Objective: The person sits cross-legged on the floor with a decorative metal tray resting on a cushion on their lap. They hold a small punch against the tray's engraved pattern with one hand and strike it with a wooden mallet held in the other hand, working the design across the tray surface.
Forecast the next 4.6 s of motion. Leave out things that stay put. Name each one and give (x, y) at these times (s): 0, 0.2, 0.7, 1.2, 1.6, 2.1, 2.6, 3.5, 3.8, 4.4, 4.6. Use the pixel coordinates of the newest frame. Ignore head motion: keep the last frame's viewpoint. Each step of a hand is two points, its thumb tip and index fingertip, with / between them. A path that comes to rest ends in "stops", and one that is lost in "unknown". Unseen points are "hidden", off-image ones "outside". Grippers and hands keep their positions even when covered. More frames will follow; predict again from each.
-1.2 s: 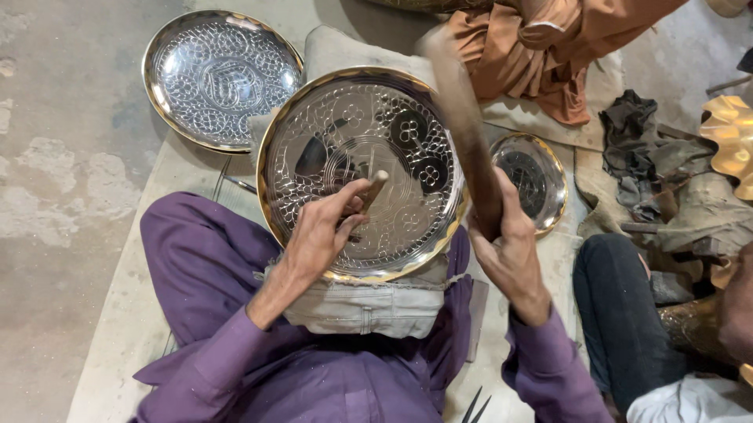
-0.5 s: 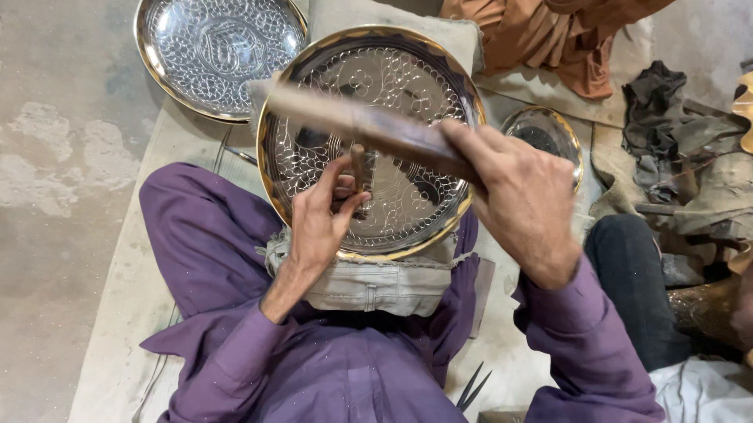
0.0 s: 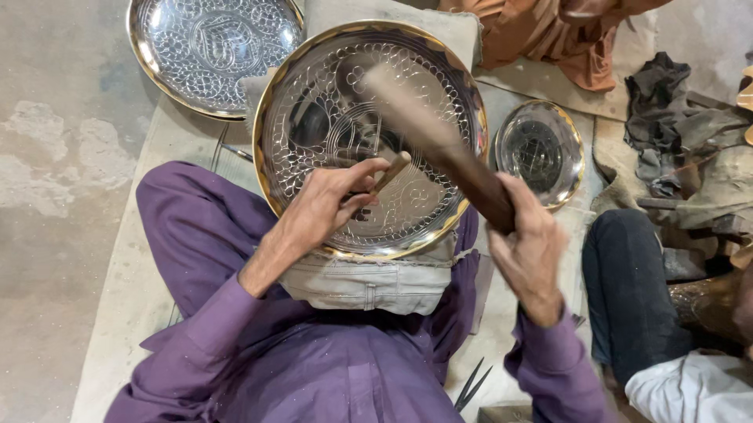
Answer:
small metal punch: (387, 175) (395, 186) (405, 186) (410, 192) (412, 197) (414, 200) (410, 195) (396, 181) (393, 176) (375, 170) (360, 171)
long wooden mallet stick: (442, 148) (450, 179) (467, 232) (496, 217) (492, 223) (478, 226) (485, 217) (518, 176) (505, 153) (438, 154) (426, 146)
left hand: (375, 203)/(389, 159) (377, 205)/(400, 164) (377, 199)/(413, 175) (382, 202)/(416, 181) (374, 202)/(419, 180) (378, 195)/(419, 183) (383, 202)/(416, 179) (370, 201)/(396, 162) (366, 200)/(392, 159) (367, 193)/(374, 149) (359, 193)/(355, 154)
right hand: (491, 215)/(495, 175) (488, 242)/(498, 205) (469, 281)/(484, 253) (473, 274)/(502, 242) (465, 277)/(494, 248) (462, 278)/(488, 246) (465, 264)/(490, 237) (485, 237)/(517, 199) (490, 223)/(506, 170) (497, 193)/(483, 140) (479, 184)/(463, 122)

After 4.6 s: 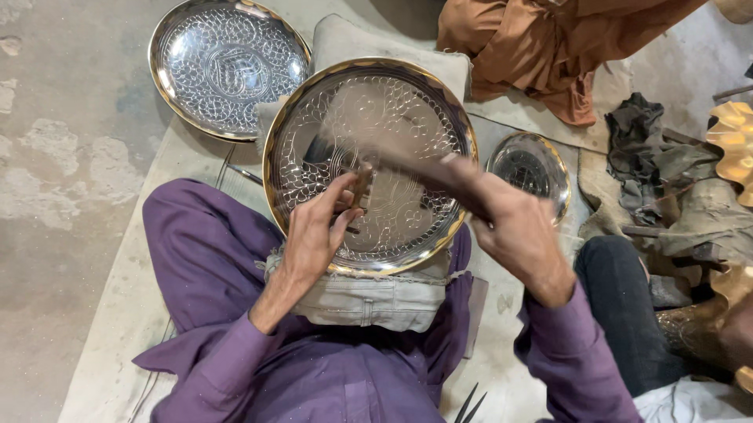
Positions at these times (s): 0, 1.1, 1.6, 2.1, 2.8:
small metal punch: (359, 192) (353, 197) (379, 206) (384, 208) (396, 236)
long wooden mallet stick: (421, 169) (405, 177) (432, 206) (478, 226) (454, 297)
left hand: (357, 212)/(354, 175) (357, 215)/(346, 180) (364, 229)/(379, 188) (365, 230)/(386, 192) (363, 233)/(400, 222)
right hand: (470, 206)/(455, 148) (466, 200)/(439, 154) (479, 264)/(478, 211) (462, 299)/(495, 255) (421, 339)/(454, 315)

